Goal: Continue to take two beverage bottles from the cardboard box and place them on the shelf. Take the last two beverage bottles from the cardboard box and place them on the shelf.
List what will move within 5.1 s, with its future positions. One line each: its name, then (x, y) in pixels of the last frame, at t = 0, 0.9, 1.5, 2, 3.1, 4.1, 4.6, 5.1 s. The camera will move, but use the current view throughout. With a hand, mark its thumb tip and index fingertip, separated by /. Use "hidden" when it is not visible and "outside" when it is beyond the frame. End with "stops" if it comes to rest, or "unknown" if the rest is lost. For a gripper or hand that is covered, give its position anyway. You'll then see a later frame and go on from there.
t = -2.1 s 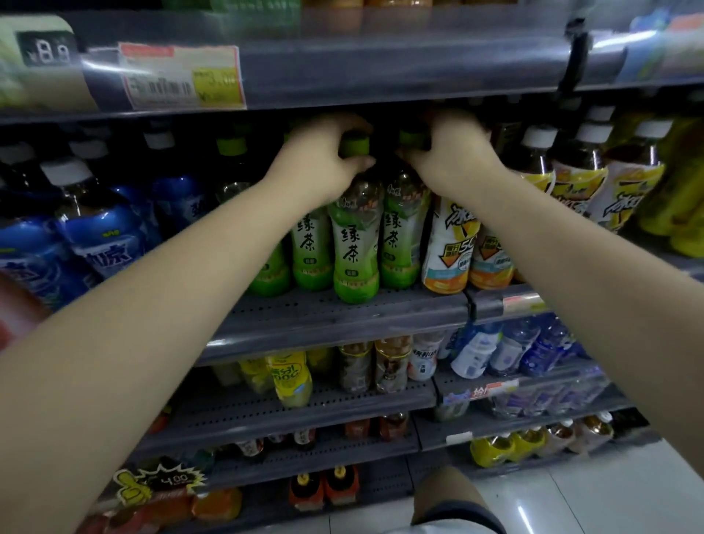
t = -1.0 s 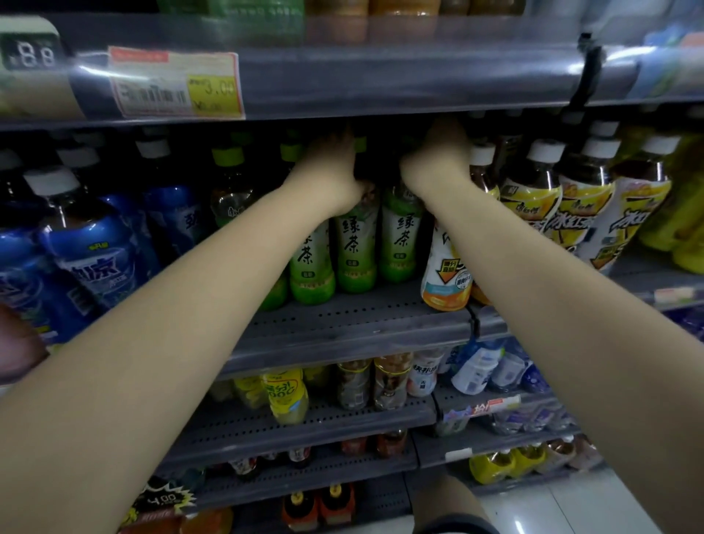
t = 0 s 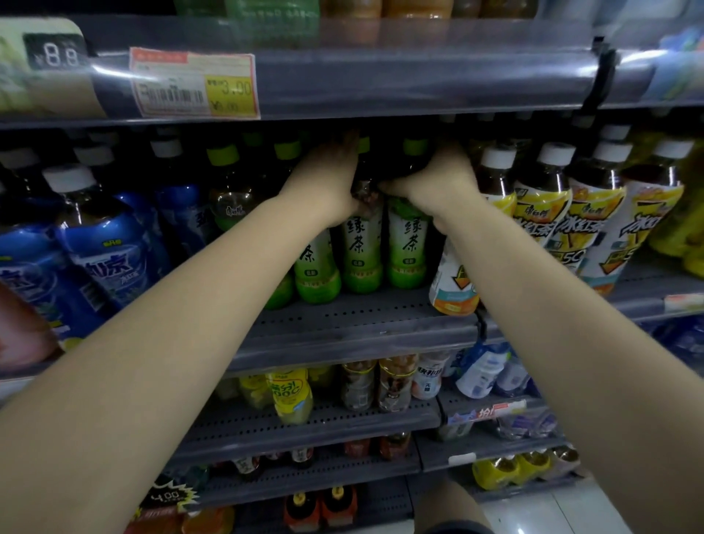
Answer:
left hand: (373, 211)/(355, 121) (371, 196)/(349, 121) (363, 194)/(350, 121) (356, 181)/(359, 121) (62, 400)/(59, 371) outside outside outside
right hand: (376, 177)/(410, 149) (388, 170)/(411, 150) (407, 176)/(411, 165) (410, 175)/(414, 168) (52, 352)/(60, 337) unknown

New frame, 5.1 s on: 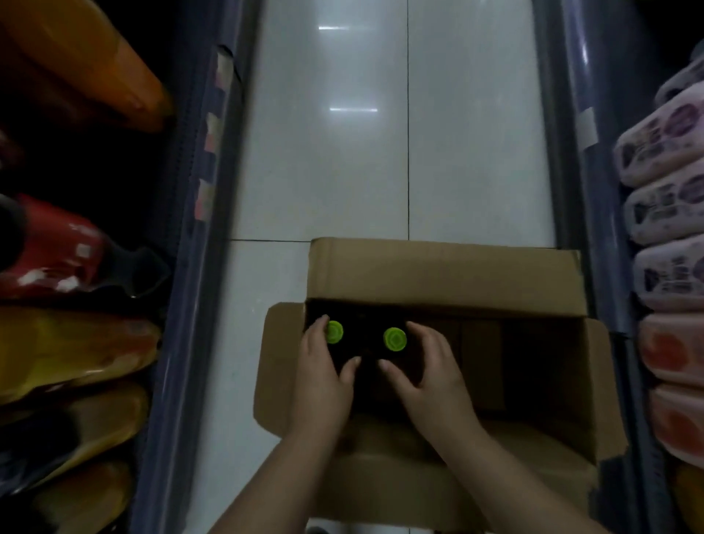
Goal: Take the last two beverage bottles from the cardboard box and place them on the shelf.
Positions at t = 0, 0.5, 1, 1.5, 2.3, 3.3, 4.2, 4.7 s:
green tea bottle with green cap: (392, 347) (411, 349) hidden hidden hidden hidden hidden hidden
left hand: (357, 352)/(325, 307) (351, 331)/(337, 310) unknown
right hand: (381, 360)/(402, 318) (396, 351)/(401, 320) unknown

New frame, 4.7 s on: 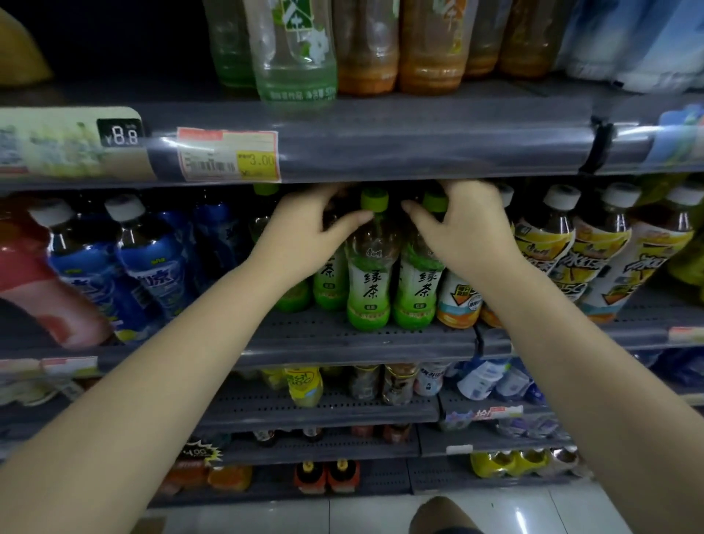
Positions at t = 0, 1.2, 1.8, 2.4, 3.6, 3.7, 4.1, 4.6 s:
green tea bottle with green cap: (372, 262) (363, 293) (363, 293) (363, 293) (363, 293) (363, 293) (372, 259) (354, 262)
green tea bottle with green cap: (421, 264) (406, 275) (406, 275) (406, 275) (406, 275) (406, 275) (424, 267) (406, 269)
green tea bottle with green cap: (275, 248) (278, 248) (252, 261) (241, 270) (231, 271) stops
green tea bottle with green cap: (329, 264) (325, 249) (310, 257) (303, 266) (284, 263) stops
left hand: (368, 210)/(359, 182) (289, 235)/(256, 201) (255, 252)/(222, 214) (240, 262)/(222, 218) (365, 261)/(340, 212) (385, 262)/(349, 209) (395, 247)/(365, 208) (375, 251)/(342, 210)
right hand: (407, 197)/(415, 175) (305, 193)/(341, 179) (283, 199)/(313, 190) (281, 216)/(300, 191) (408, 227)/(422, 195) (428, 231)/(450, 197) (410, 226)/(440, 192) (410, 217)/(425, 195)

